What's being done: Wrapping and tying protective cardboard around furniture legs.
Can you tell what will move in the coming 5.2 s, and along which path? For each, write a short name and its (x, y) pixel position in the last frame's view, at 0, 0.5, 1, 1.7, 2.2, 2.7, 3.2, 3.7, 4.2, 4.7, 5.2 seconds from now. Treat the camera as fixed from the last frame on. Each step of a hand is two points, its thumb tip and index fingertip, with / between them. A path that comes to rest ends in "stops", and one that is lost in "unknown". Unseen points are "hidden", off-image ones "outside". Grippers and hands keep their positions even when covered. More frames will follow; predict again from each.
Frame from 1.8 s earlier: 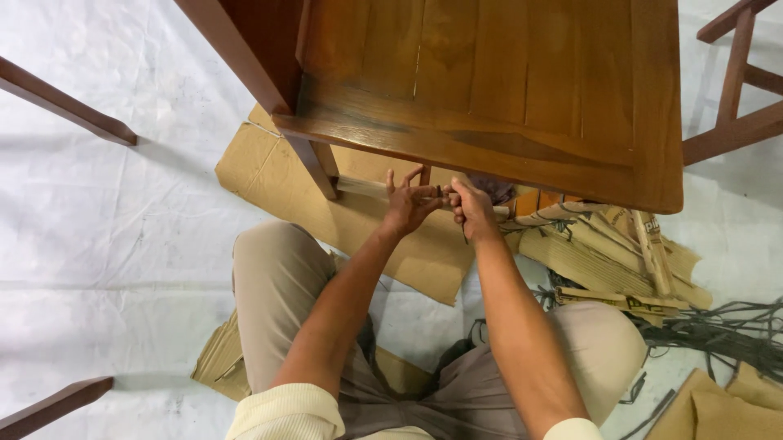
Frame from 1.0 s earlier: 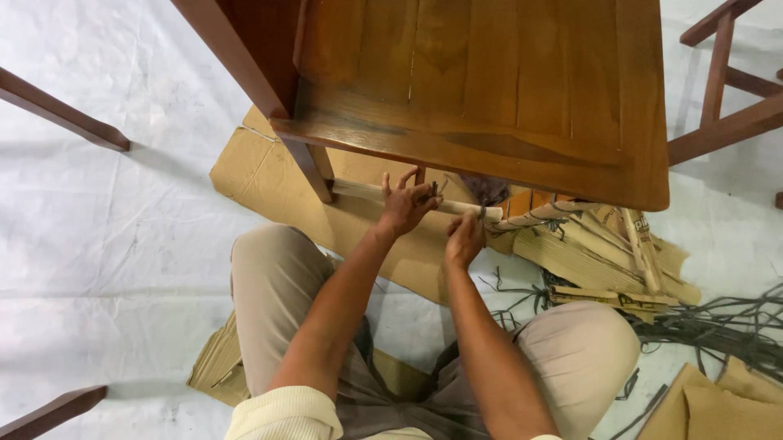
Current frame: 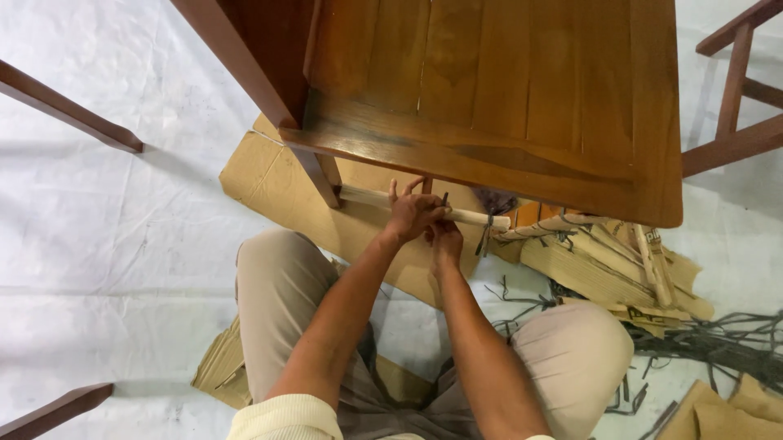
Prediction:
black rubber tie strip: (440, 209) (433, 223) (429, 222) (438, 215) (445, 215) (444, 211) (443, 209) (446, 208) (440, 206) stops
left hand: (446, 211)/(442, 209) (440, 209)/(442, 206) (439, 210)/(436, 206) (437, 210)/(438, 206) (440, 215)/(438, 209) (441, 208)/(440, 203) (439, 203)/(442, 198) (443, 213)/(444, 206) (435, 191)/(432, 191) (428, 179)/(425, 180) (440, 190)/(435, 196)
right hand: (432, 217)/(431, 217) (434, 224)/(433, 226) (432, 229)/(432, 217) (434, 224)/(436, 216) (447, 212)/(450, 210) (448, 209)/(448, 213) (448, 209)/(443, 213) (454, 207)/(449, 210) (448, 210)/(445, 213) (438, 221)/(436, 224) (444, 207)/(439, 200)

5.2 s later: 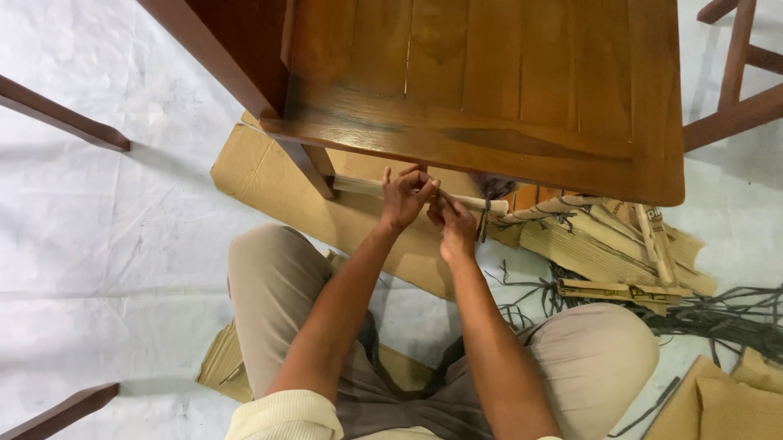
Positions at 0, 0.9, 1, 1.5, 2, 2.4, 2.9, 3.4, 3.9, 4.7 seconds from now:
left hand: (436, 181)/(431, 187) (435, 197)/(435, 193) (435, 196)/(434, 192) (435, 195)/(433, 192) (431, 195)/(433, 189) (432, 195)/(433, 192) (433, 187)/(427, 191) (431, 184)/(427, 185) (432, 198)/(424, 187) (446, 292)/(449, 282)
right hand: (441, 198)/(435, 191) (441, 196)/(442, 201) (445, 196)/(446, 196) (437, 200)/(441, 196) (437, 200)/(437, 199) (439, 198)/(435, 197) (436, 201)/(434, 198) (434, 218)/(433, 219) (431, 240)/(430, 241) (446, 300)/(457, 295)

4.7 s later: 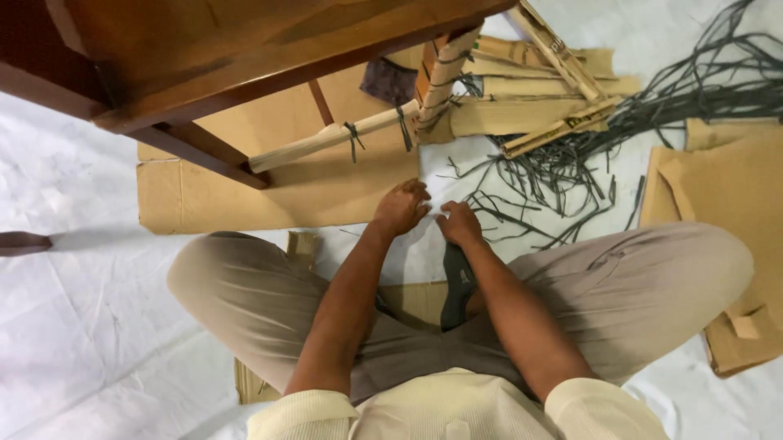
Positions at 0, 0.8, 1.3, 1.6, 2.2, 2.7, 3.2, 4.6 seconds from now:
black rubber tie strip: hidden hidden hidden (498, 187) (475, 194) (382, 167) (299, 191) (271, 147)
left hand: (429, 205)/(428, 195) (463, 230)/(461, 222) (463, 221)/(461, 212) (464, 216)/(463, 209) (469, 176)/(469, 177) (368, 154)/(369, 157) (283, 182)/(285, 189) (232, 129)/(231, 115)
right hand: (436, 217)/(444, 208) (466, 226)/(472, 214) (476, 200)/(490, 188) (489, 193)/(491, 187) (478, 213)/(478, 211) (424, 190)/(443, 176) (306, 198)/(300, 204) (286, 153)/(302, 153)

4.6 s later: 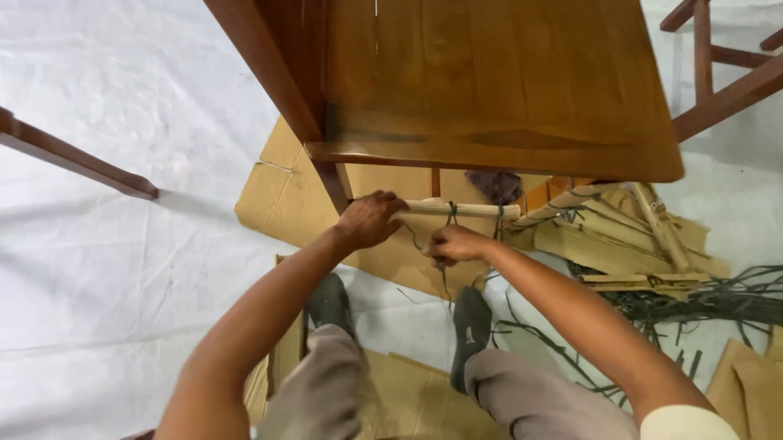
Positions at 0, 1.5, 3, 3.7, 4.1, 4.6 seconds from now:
black rubber tie strip: (418, 247) (426, 216) (425, 197) (424, 199) stops
left hand: (400, 225)/(403, 211) (416, 193)/(424, 186) (423, 199)/(421, 196) (420, 205)/(417, 199) (415, 198)/(414, 194) (418, 196)/(413, 192)
right hand: (425, 254)/(436, 258) (428, 228)/(423, 229) (434, 175)/(435, 178) (429, 175)/(429, 179) (435, 193)/(436, 202) (429, 220)/(429, 212)

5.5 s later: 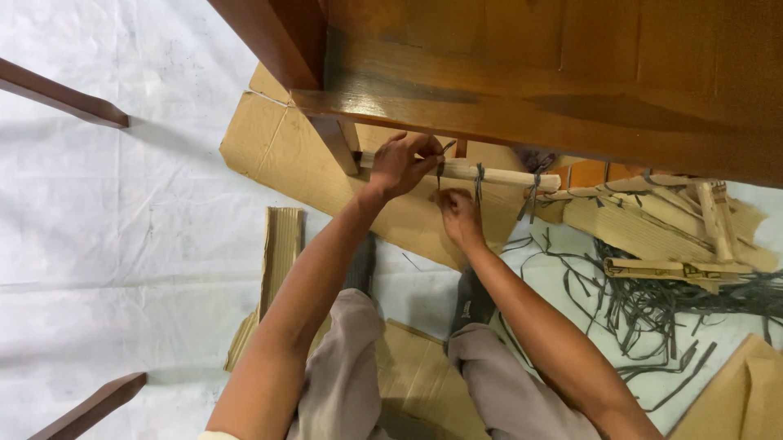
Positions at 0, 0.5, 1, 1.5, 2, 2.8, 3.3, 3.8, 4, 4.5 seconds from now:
right hand: (440, 194)/(435, 196) (442, 204)/(442, 205) (443, 205)/(446, 205) (437, 188)/(437, 182) (451, 166)/(466, 162) (451, 170)/(446, 175) (447, 177)/(447, 179) (455, 180)/(452, 182) (453, 172)/(452, 172) (442, 171)/(441, 171)

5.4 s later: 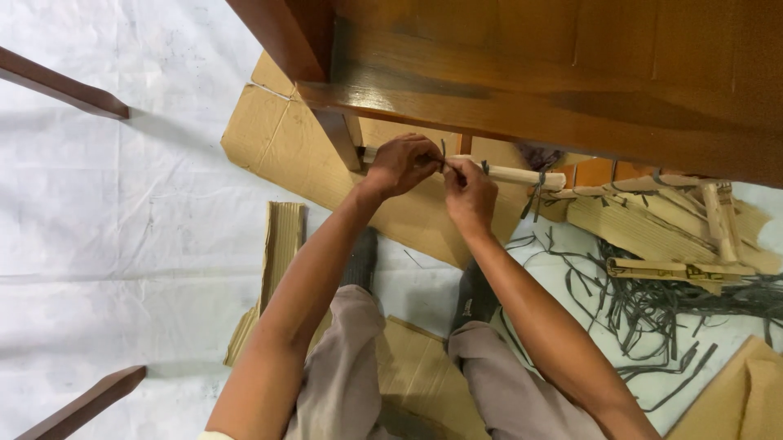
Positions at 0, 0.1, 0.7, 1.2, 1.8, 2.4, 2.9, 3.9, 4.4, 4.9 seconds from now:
black rubber tie strip: hidden hidden hidden hidden hidden hidden (548, 235) (532, 220) (462, 211) (417, 189)
left hand: (436, 166)/(435, 159) (437, 163)/(435, 158) (433, 161)/(434, 156) (433, 164)/(436, 159) (433, 163)/(433, 158) (431, 167)/(431, 158) (492, 239)/(503, 227) (485, 239)/(489, 224) (451, 201)/(448, 210) (403, 173)/(404, 180)
right hand: (447, 167)/(450, 163) (444, 168)/(446, 161) (444, 169)/(445, 163) (442, 167)/(444, 163) (446, 179)/(452, 180) (446, 199)/(451, 198) (502, 227)/(503, 223) (513, 247)/(515, 229) (476, 222)/(477, 220) (437, 206)/(436, 211)

